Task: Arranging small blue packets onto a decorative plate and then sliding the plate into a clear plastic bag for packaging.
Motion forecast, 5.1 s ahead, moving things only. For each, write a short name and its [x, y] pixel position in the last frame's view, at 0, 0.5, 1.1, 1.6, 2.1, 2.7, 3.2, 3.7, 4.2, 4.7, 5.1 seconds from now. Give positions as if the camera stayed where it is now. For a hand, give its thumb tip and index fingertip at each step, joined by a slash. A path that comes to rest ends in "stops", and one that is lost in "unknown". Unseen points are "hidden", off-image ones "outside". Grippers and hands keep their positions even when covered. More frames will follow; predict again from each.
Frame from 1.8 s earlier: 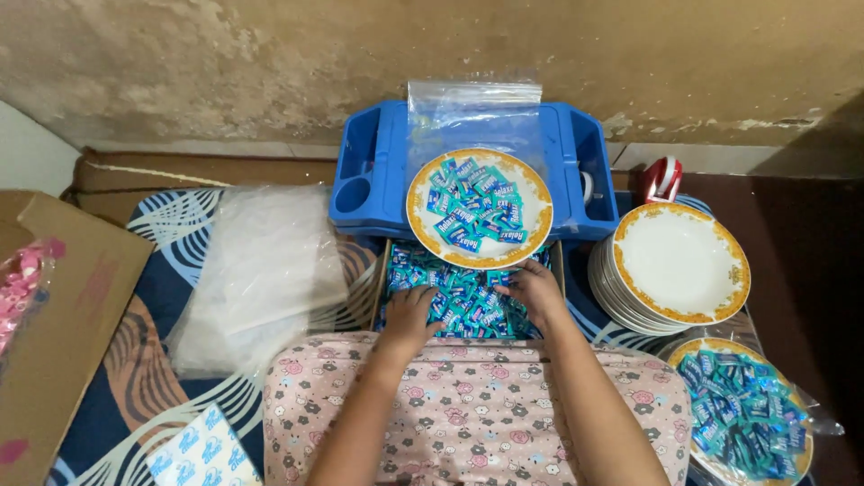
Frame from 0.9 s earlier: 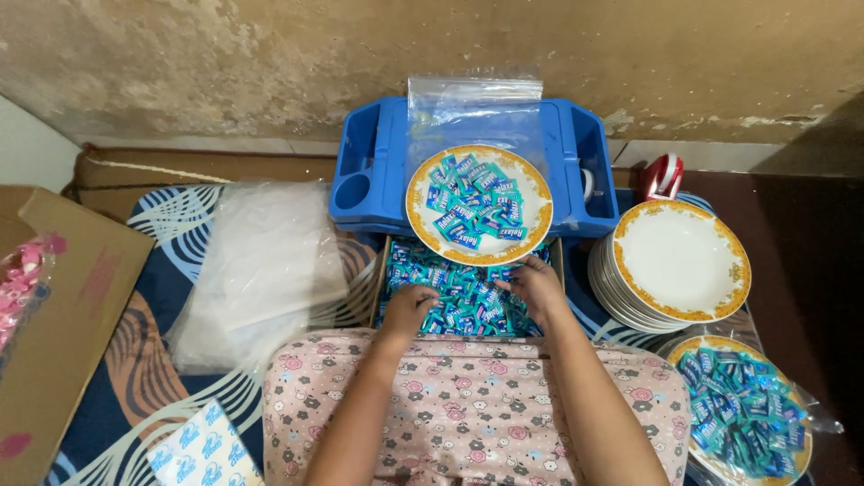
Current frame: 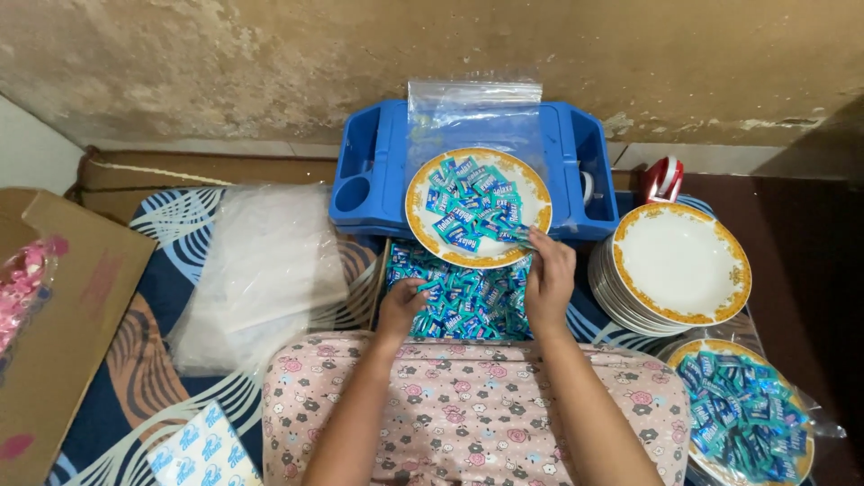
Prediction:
blue candy packet: [424, 288] [416, 280] [418, 278] [417, 279] [416, 274] [451, 243] [457, 235] stops
blue candy packet: hidden hidden hidden hidden hidden hidden hidden hidden [495, 282] [461, 293] [492, 262]
left hand: [429, 294]/[424, 284] [417, 281]/[412, 275] [419, 284]/[414, 277] [418, 282]/[413, 276] [416, 280]/[412, 274] [448, 236]/[447, 228] [419, 277]/[422, 269] [441, 309]/[439, 289] [423, 290]/[420, 280] [436, 296]/[440, 275] [445, 297]/[442, 277]
right hand: [536, 250]/[527, 234] [526, 268]/[524, 258] [469, 300]/[461, 295] [459, 302]/[454, 298] [455, 307]/[448, 300] [457, 309]/[455, 302] [475, 285]/[471, 281] [491, 269]/[488, 266] [497, 265]/[493, 263] [473, 291]/[468, 290] [510, 259]/[506, 255]

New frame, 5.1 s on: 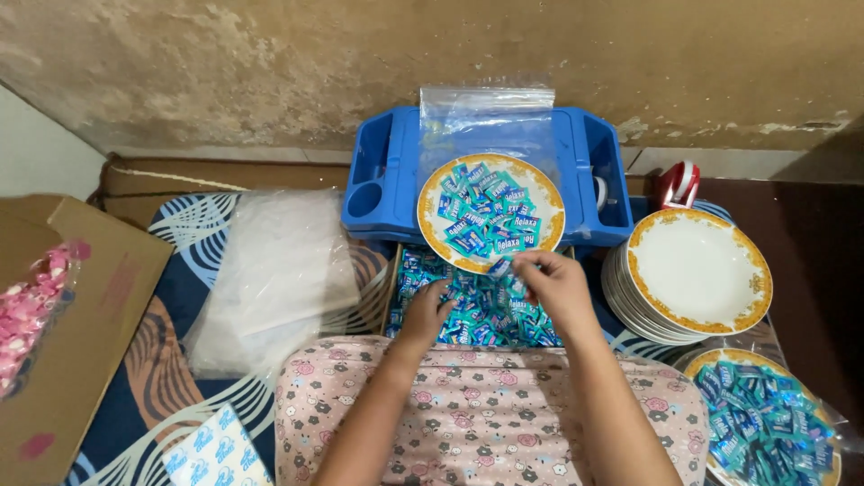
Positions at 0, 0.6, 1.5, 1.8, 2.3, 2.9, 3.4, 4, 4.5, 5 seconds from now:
blue candy packet: [501, 267] [497, 242] stops
blue candy packet: hidden hidden [429, 289] [430, 286] [401, 258] [465, 241] stops
blue candy packet: hidden hidden hidden hidden hidden hidden hidden [496, 287] [480, 312] [531, 267]
blue candy packet: hidden hidden hidden hidden hidden hidden hidden [432, 294] [415, 279] [419, 277]
left hand: [454, 302]/[451, 282] [455, 310]/[459, 293] [441, 286]/[435, 281] [442, 288]/[434, 282] [411, 254]/[405, 251] [463, 253]/[452, 231] [442, 296]/[436, 274] [443, 296]/[438, 288] [427, 281]/[414, 275] [428, 282]/[420, 279]
right hand: [519, 265]/[514, 262] [571, 259]/[567, 252] [482, 301]/[475, 288] [490, 297]/[482, 287] [490, 297]/[483, 289] [491, 295]/[484, 285] [501, 286]/[500, 282] [499, 286]/[498, 282] [488, 311]/[483, 302] [542, 267]/[542, 259]

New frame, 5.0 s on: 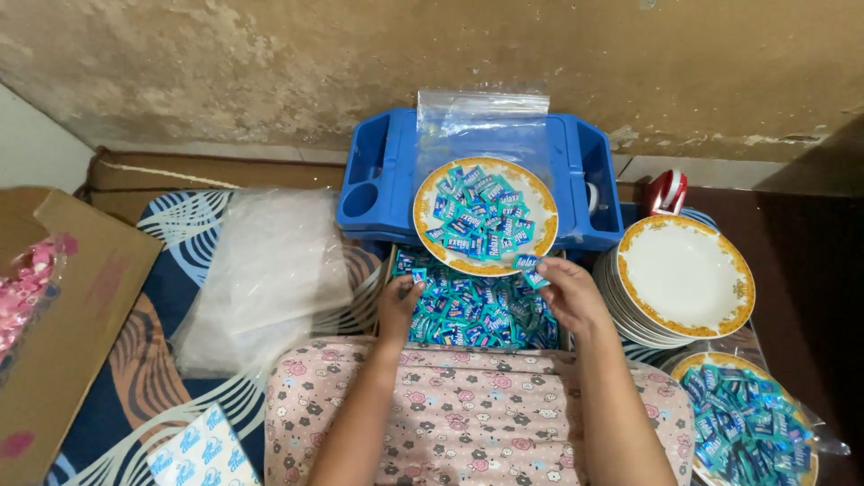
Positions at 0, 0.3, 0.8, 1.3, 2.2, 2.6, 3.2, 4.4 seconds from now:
blue candy packet: [531, 269] [537, 243] stops
blue candy packet: [417, 277] [418, 278] [413, 279] [415, 278] [402, 259] [446, 227] [433, 224] [433, 224]
left hand: [427, 282]/[418, 280] [429, 284]/[421, 281] [421, 281]/[415, 276] [423, 283]/[416, 276] [406, 267]/[400, 257] [453, 231]/[455, 215] [467, 246]/[490, 236] [435, 280]/[433, 279]
right hand: [541, 269]/[541, 261] [556, 245]/[557, 233] [536, 277]/[531, 270] [478, 288]/[490, 269] [493, 280]/[498, 278] [494, 281]/[499, 278] [504, 269]/[512, 273] [504, 276]/[512, 275]

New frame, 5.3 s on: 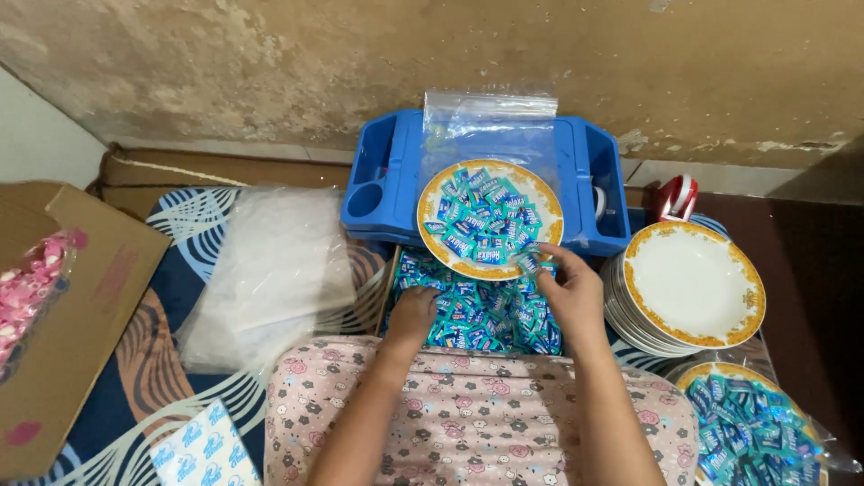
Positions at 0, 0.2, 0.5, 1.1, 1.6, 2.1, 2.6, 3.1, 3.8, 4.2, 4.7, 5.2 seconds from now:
blue candy packet: hidden hidden hidden [424, 291] [423, 290] [427, 282] [447, 241] [460, 248] stops
blue candy packet: hidden hidden hidden hidden hidden hidden hidden hidden hidden hidden [509, 283] [530, 247]
left hand: [432, 299]/[439, 291] [434, 300]/[441, 291] [433, 297]/[438, 288] [427, 293]/[428, 283] [428, 291]/[428, 281] [428, 290]/[427, 280] [441, 240]/[444, 226] [405, 242]/[404, 230] [433, 281]/[434, 268] [443, 295]/[437, 285] [441, 297]/[433, 287] [443, 302]/[436, 287]
right hand: [541, 279]/[539, 249] [537, 261]/[553, 230] [563, 264]/[572, 235] [484, 308]/[507, 303] [535, 288]/[532, 284] [514, 313]/[518, 313] [519, 310]/[521, 313] [517, 308]/[516, 303] [513, 305]/[510, 298] [512, 301]/[510, 288] [500, 288]/[504, 277] [532, 263]/[527, 251]

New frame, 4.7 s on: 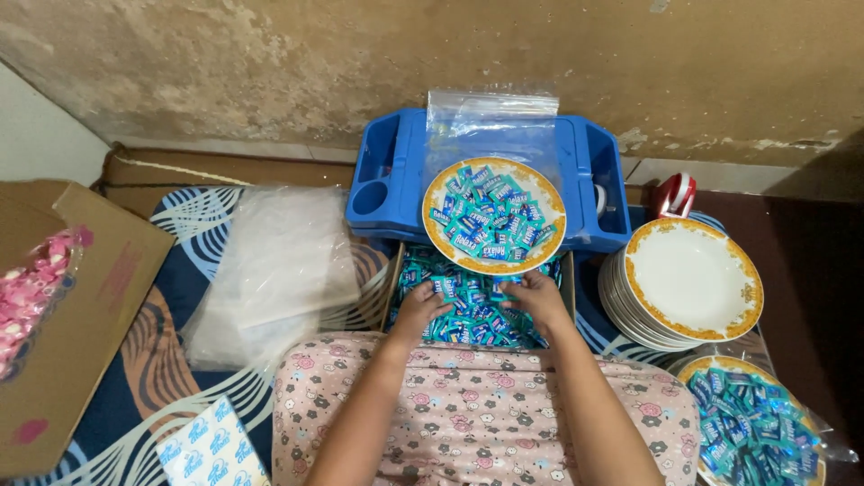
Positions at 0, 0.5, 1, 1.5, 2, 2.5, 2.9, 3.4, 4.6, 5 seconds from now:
blue candy packet: [510, 281] [532, 244] hidden hidden hidden hidden hidden hidden hidden hidden
blue candy packet: [444, 293] [441, 293] [443, 297] [447, 299] [448, 298] [450, 295] [444, 292] [442, 291] [447, 231] [457, 237]
left hand: [442, 295]/[434, 285] [444, 300]/[437, 286] [446, 301]/[438, 289] [448, 306]/[442, 292] [447, 304]/[445, 289] [449, 303]/[446, 290] [442, 299]/[440, 286] [439, 300]/[437, 285] [451, 237]/[444, 215] [396, 239]/[388, 220]
right hand: [501, 285]/[505, 275] [534, 260]/[530, 247] [459, 273]/[462, 245] [446, 266]/[455, 236] [451, 263]/[462, 236] [459, 254]/[476, 233] [567, 273]/[555, 266] [508, 284]/[510, 279] [502, 290]/[505, 284] [501, 287]/[506, 285]

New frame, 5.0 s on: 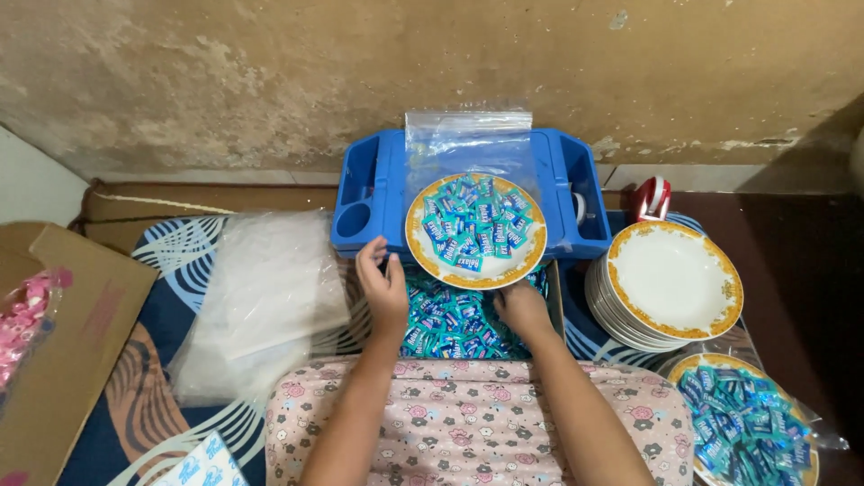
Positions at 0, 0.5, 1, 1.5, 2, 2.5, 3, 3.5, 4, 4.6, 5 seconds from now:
blue candy packet: hidden hidden hidden hidden [491, 349] [507, 259] [509, 248] stops
blue candy packet: hidden hidden [428, 314] [416, 293] [414, 292] [414, 293] [409, 289] [411, 288] [410, 289] [406, 271] [444, 244]
left hand: [390, 255]/[381, 238] [438, 319]/[438, 295] [435, 312]/[438, 303] [419, 295]/[422, 296] [415, 294]/[411, 291] [416, 296]/[412, 293] [412, 294]/[409, 289] [414, 293]/[410, 288] [413, 293]/[410, 288] [403, 274]/[405, 269] [446, 242]/[438, 240]
right hand: [497, 296]/[502, 294] [496, 297]/[501, 294] [497, 297]/[501, 294] [494, 297]/[497, 296] [487, 338]/[481, 330] [532, 264]/[527, 247] [533, 287]/[527, 280] [505, 321]/[513, 306] [494, 315]/[502, 304] [510, 314]/[500, 300] [512, 309]/[498, 298]

